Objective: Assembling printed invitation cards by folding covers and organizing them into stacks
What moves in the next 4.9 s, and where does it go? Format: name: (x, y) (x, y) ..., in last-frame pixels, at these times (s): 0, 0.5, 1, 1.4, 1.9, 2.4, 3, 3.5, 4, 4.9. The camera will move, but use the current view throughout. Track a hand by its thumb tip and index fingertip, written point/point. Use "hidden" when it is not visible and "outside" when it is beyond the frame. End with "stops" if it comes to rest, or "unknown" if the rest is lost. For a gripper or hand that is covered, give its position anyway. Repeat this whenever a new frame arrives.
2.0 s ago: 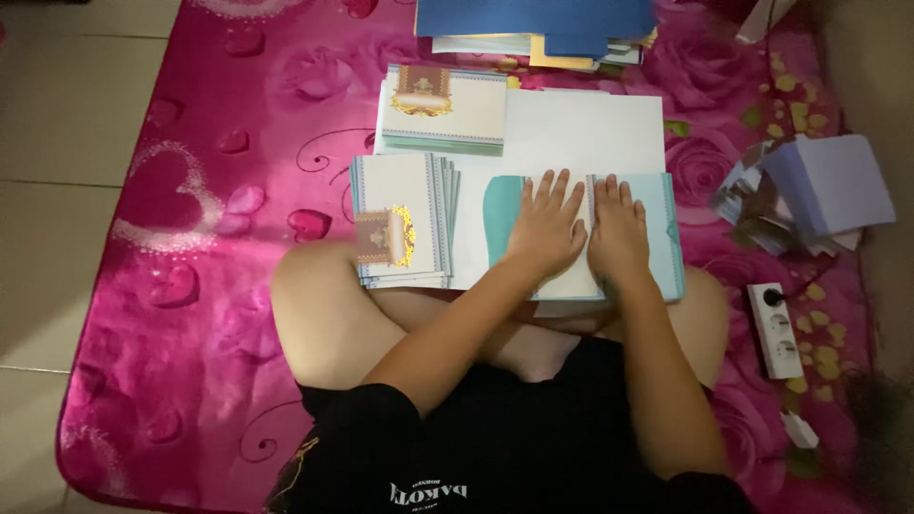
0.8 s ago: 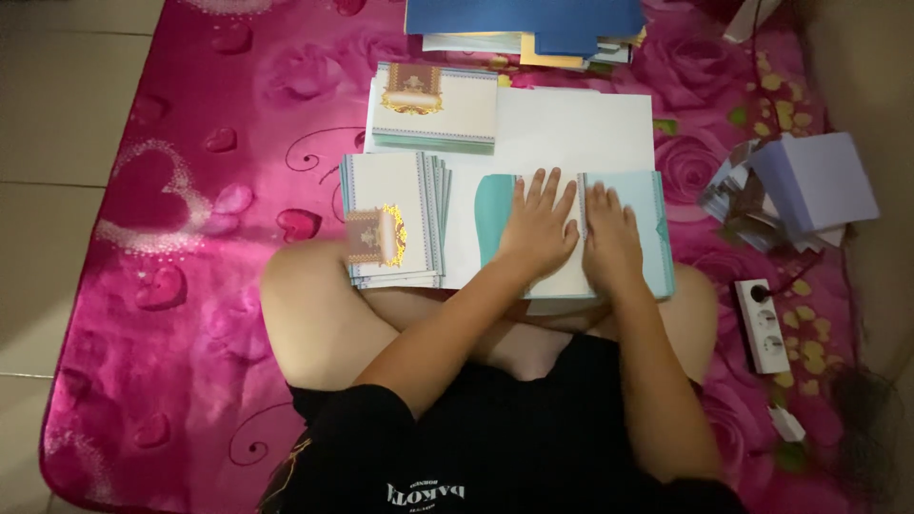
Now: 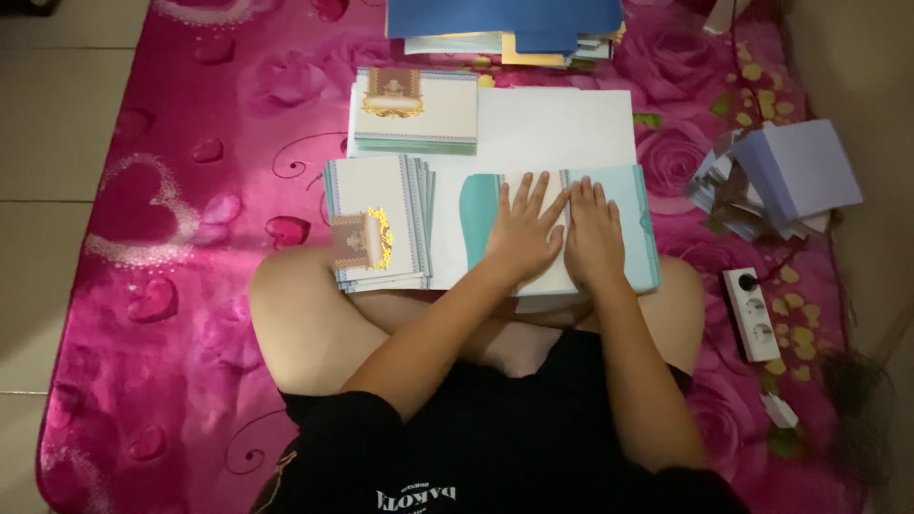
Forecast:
cream and teal invitation card: (526, 233) (527, 231) (526, 232) (526, 233) (525, 231) (519, 231) (525, 230) (530, 236) (530, 234) (612, 242)
left hand: (560, 229)/(564, 192) (558, 226)/(559, 185) (559, 227)/(560, 187) (558, 226)/(561, 187) (563, 226)/(562, 186) (562, 212)/(567, 177) (553, 214)/(557, 178) (570, 200)/(577, 171) (539, 257)/(550, 219) (537, 242)/(542, 233)
right hand: (578, 221)/(575, 184) (578, 207)/(578, 174) (580, 260)/(572, 222) (575, 215)/(576, 181) (579, 228)/(580, 187) (575, 244)/(575, 205) (578, 223)/(577, 186) (585, 270)/(581, 235) (579, 270)/(581, 236) (628, 255)/(697, 208)

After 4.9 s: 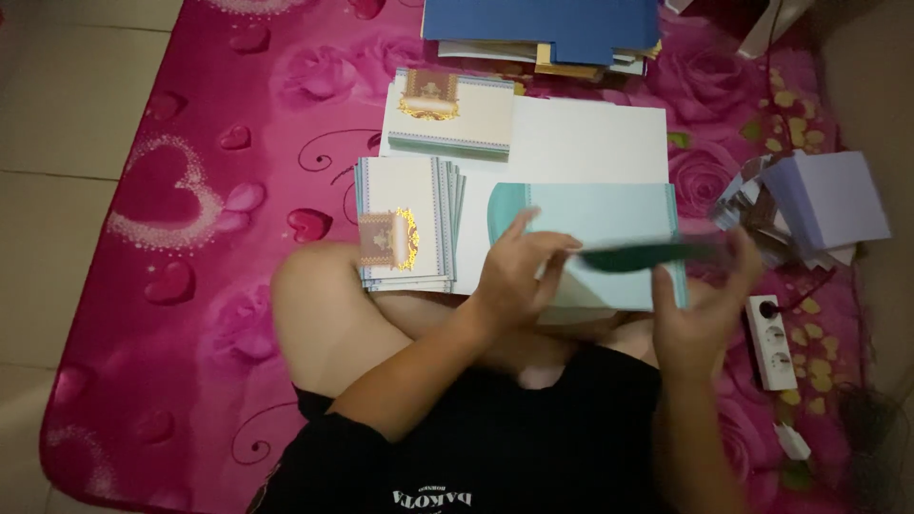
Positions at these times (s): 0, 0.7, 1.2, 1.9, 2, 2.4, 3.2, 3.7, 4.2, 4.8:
cream and teal invitation card: (643, 256) (536, 247) (536, 242) (534, 244) (534, 241) (530, 241) (532, 243) stops
left hand: (564, 251)/(572, 242) (562, 236)/(568, 196) (561, 238)/(562, 197) (554, 239)/(555, 197) (559, 240)/(555, 197) (559, 232)/(556, 192) (564, 221)/(567, 184) (555, 244)/(547, 203) stops
right hand: (658, 270)/(733, 228) (568, 271)/(573, 255) (580, 277)/(566, 234) (581, 284)/(576, 242) (581, 289)/(575, 246) (566, 242)/(564, 200) (579, 284)/(574, 242) (573, 273)/(560, 234) (571, 217)/(559, 177) (575, 223)/(568, 182)

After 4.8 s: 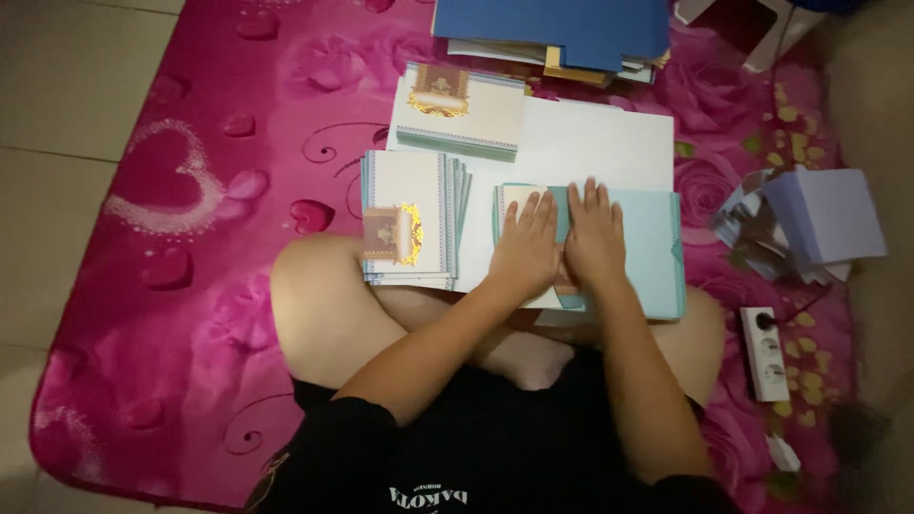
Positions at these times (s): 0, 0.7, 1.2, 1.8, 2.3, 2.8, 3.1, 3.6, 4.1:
left hand: (553, 247)/(552, 205) (554, 246)/(553, 206) (556, 248)/(554, 209) (557, 249)/(557, 207) (556, 247)/(560, 207) (539, 244)/(550, 198) (547, 240)/(569, 211) (563, 242)/(581, 229) (559, 247)/(561, 211)
right hand: (578, 226)/(572, 185) (576, 235)/(569, 191) (582, 288)/(576, 245) (582, 284)/(582, 243) (575, 249)/(578, 205) (549, 293)/(568, 260) (591, 281)/(592, 252) (578, 268)/(584, 245) (577, 274)/(573, 233)

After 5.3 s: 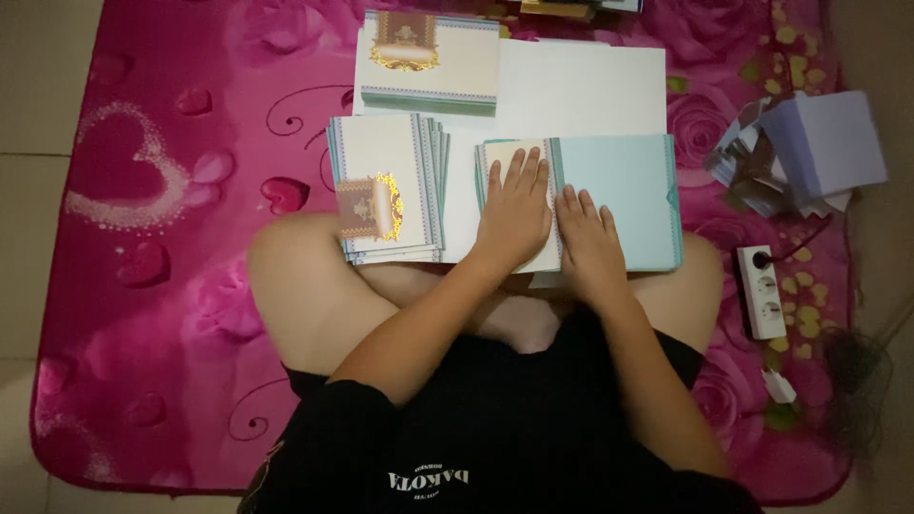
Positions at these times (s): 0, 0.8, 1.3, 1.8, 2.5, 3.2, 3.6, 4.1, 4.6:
right hand: (570, 237)/(557, 195) (565, 216)/(560, 175) (567, 237)/(556, 194) (559, 186)/(545, 146) (560, 188)/(550, 145) (561, 186)/(553, 145) (564, 215)/(558, 171) (565, 224)/(561, 183) (559, 195)/(549, 152)

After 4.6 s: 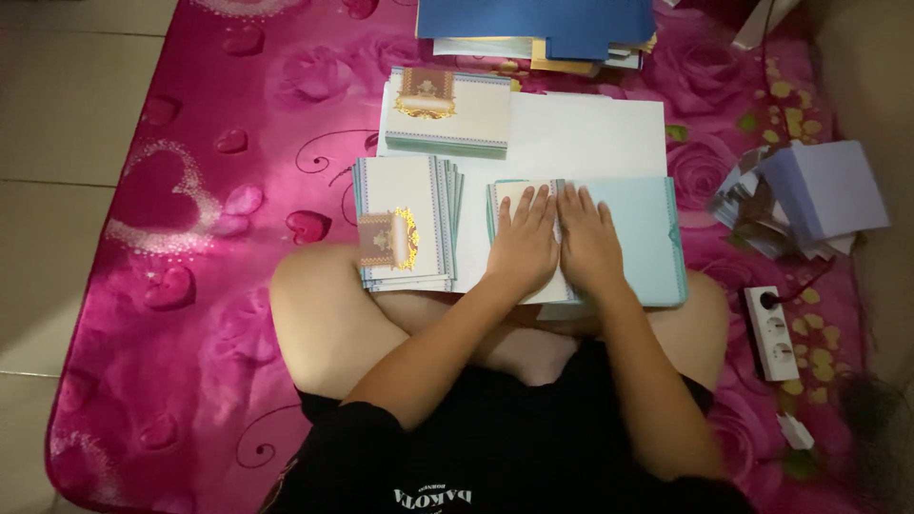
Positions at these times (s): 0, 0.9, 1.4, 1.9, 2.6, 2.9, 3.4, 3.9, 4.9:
left hand: (549, 238)/(553, 199) (550, 236)/(553, 198) (562, 223)/(564, 187) (556, 239)/(556, 203) (552, 245)/(553, 205) (553, 243)/(555, 204) (553, 243)/(552, 204) (557, 242)/(555, 205) (560, 249)/(567, 215)
right hand: (568, 231)/(559, 191) (573, 269)/(564, 232) (571, 239)/(571, 198) (565, 233)/(564, 194) (566, 214)/(562, 180) (568, 241)/(565, 202) (564, 213)/(553, 180) (572, 266)/(564, 228) (588, 219)/(585, 193)

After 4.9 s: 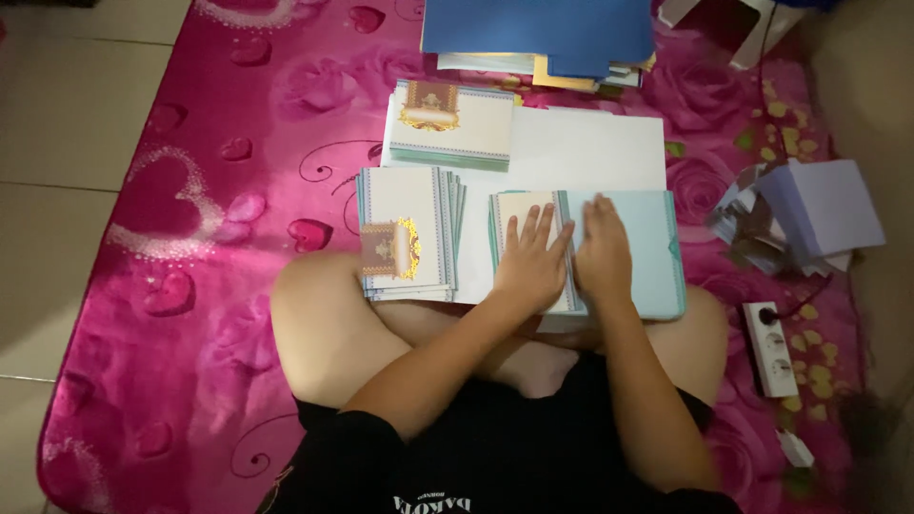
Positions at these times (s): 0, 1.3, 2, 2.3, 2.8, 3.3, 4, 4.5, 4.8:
cream and teal invitation card: (537, 251) (530, 253) (493, 218) (417, 227) (420, 229) (416, 222) stops
cream and teal invitation card: (643, 253) (643, 253) (643, 253) (643, 253) (643, 253) (591, 248) (587, 248) (589, 246) (573, 245)
left hand: (561, 258)/(568, 224) (576, 293)/(571, 260) (465, 259)/(482, 215) (400, 251)/(392, 217) (410, 251)/(386, 213) (581, 258)/(589, 232) (593, 276)/(602, 240) (597, 255)/(597, 242) (580, 246)/(583, 240)
right hand: (589, 229)/(586, 203) (610, 232)/(602, 208) (603, 231)/(602, 209) (599, 228)/(600, 209) (597, 225)/(599, 209) (637, 236)/(645, 217) (659, 279)/(689, 265) (591, 301)/(605, 268) (597, 301)/(596, 265)

